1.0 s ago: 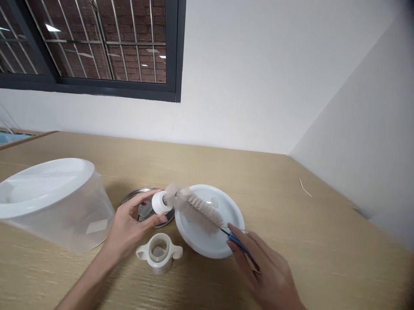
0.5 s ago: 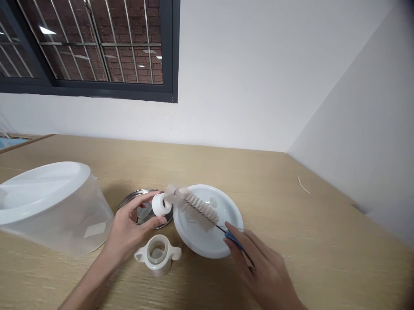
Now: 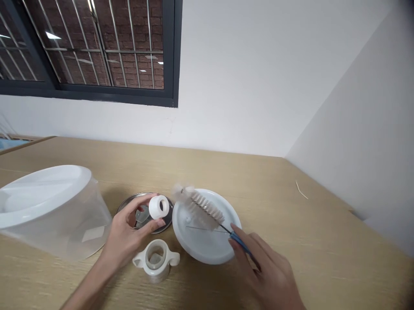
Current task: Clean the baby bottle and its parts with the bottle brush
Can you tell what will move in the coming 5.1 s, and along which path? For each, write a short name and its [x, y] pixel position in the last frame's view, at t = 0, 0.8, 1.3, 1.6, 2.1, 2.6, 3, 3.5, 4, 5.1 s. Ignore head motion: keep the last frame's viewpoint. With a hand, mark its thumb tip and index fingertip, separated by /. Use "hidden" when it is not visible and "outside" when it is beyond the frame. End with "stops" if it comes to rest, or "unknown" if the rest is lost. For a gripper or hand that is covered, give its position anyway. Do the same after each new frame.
bottle brush with blue handle: [213, 220] [233, 209] [233, 208] [231, 209] [228, 212] [216, 221] [219, 218] [218, 216] [213, 224] [218, 222]
left hand: [163, 216]/[157, 197] [161, 212]/[153, 196] [162, 213]/[149, 199] [161, 212]/[154, 197] [162, 212]/[157, 196] [163, 216]/[158, 202] [163, 217]/[160, 203] [163, 221]/[162, 205] [162, 221]/[156, 200] [161, 219]/[162, 200]
right hand: [235, 244]/[230, 227] [250, 235]/[247, 222] [250, 234]/[247, 222] [249, 236]/[245, 224] [246, 238]/[243, 226] [237, 245]/[231, 230] [239, 242]/[235, 226] [239, 241]/[233, 223] [238, 248]/[231, 230] [240, 245]/[235, 229]

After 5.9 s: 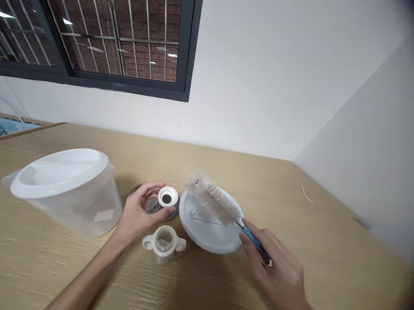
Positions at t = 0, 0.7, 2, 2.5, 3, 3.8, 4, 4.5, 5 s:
white bottle collar ring: [168, 197] [170, 198] [165, 194] [154, 182] [160, 189] [158, 190] [156, 188] [153, 188] [158, 193]
left hand: [174, 206]/[165, 186] [175, 208]/[165, 186] [167, 199]/[165, 185] [159, 185]/[153, 173] [163, 190]/[160, 182] [159, 189]/[157, 185] [160, 189]/[157, 186] [157, 187]/[153, 185] [162, 198]/[155, 195]

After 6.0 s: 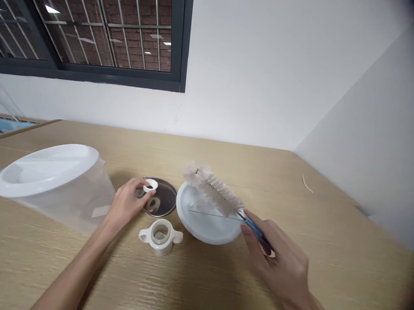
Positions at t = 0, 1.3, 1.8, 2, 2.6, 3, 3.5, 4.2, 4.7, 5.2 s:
bottle brush with blue handle: [228, 202] [228, 203] [227, 202] [227, 204] [230, 200] [241, 190] [272, 178] stops
white bottle collar ring: [150, 185] [152, 188] [156, 191] [157, 192] [158, 191] [159, 194] stops
clear silicone nipple: [201, 204] [201, 204] [201, 204] [201, 204] [201, 204] [201, 204] [201, 204] [204, 202] [205, 201] [210, 198]
left hand: [154, 189]/[149, 187] [153, 194]/[153, 183] [157, 195]/[157, 188] [157, 196]/[158, 193] [160, 196]/[160, 197] [160, 189]/[160, 192] [208, 201]/[205, 200] [204, 207]/[208, 208] [206, 212]/[206, 209] [214, 212]/[218, 206]
right hand: [247, 226]/[244, 213] [247, 227]/[244, 213] [246, 227]/[244, 214] [247, 227]/[244, 213] [248, 226]/[245, 214] [257, 221]/[257, 209] [282, 207]/[280, 201] stops

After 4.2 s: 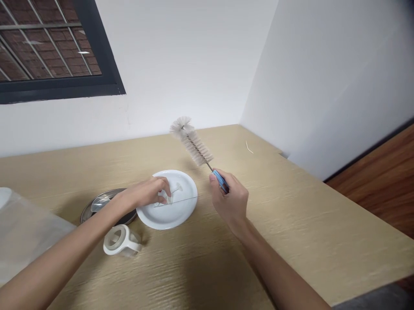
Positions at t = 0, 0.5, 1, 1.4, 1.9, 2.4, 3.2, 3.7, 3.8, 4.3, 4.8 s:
bottle brush with blue handle: [202, 156] [200, 156] [200, 157] [195, 160] [173, 186] [164, 192] [168, 193] [168, 197] [168, 194] [170, 191] [163, 198]
clear silicone nipple: [166, 195] [166, 195] [168, 190] [162, 184] [116, 198] [117, 207] [114, 207] [112, 207] [112, 207] [113, 207] [117, 207]
left hand: [165, 200]/[170, 199] [166, 204]/[167, 202] [170, 202]/[176, 195] [160, 188]/[165, 181] [118, 202]/[105, 186] [117, 212]/[98, 194] [111, 212]/[93, 198] [110, 214]/[90, 199] [111, 214]/[90, 199] [110, 214]/[92, 199] [113, 215]/[95, 201]
right hand: [213, 176]/[212, 172] [212, 177]/[210, 173] [212, 177]/[210, 173] [209, 179]/[207, 174] [192, 198]/[187, 189] [184, 207]/[176, 195] [185, 207]/[179, 196] [184, 209]/[178, 199] [186, 207]/[179, 198] [186, 207]/[180, 195] [182, 211]/[174, 199]

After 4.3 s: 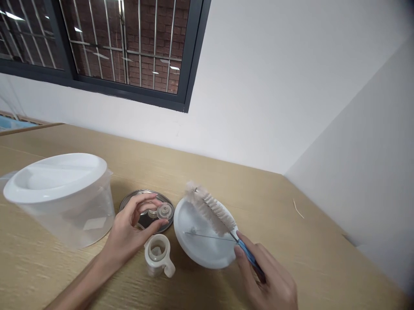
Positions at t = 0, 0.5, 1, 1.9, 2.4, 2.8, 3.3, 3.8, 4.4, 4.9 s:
bottle brush with blue handle: [222, 223] [216, 228] [221, 223] [214, 229] [218, 226] [214, 231] [216, 230] [213, 227] [218, 224] [217, 226]
left hand: [163, 218]/[155, 196] [164, 220]/[157, 199] [161, 218]/[162, 204] [160, 217]/[158, 202] [160, 215]/[151, 197] [161, 217]/[158, 198] [161, 216]/[161, 206] stops
right hand: [239, 252]/[235, 234] [237, 255]/[232, 237] [239, 251]/[236, 233] [234, 254]/[230, 237] [237, 253]/[234, 237] [235, 256]/[231, 239] [235, 256]/[229, 240] [231, 253]/[228, 235] stops

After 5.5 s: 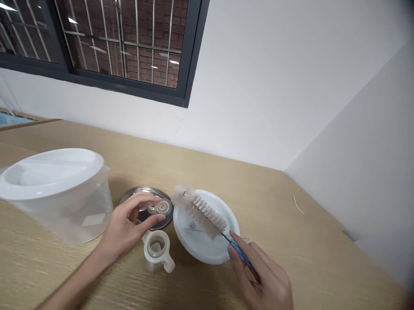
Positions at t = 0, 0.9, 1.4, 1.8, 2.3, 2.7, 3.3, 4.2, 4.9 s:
left hand: [162, 213]/[159, 203] [161, 214]/[158, 204] [162, 213]/[159, 203] [162, 213]/[159, 203] [162, 213]/[158, 203] [162, 213]/[159, 204] [162, 213]/[159, 204] [162, 215]/[155, 197] [162, 212]/[152, 196]

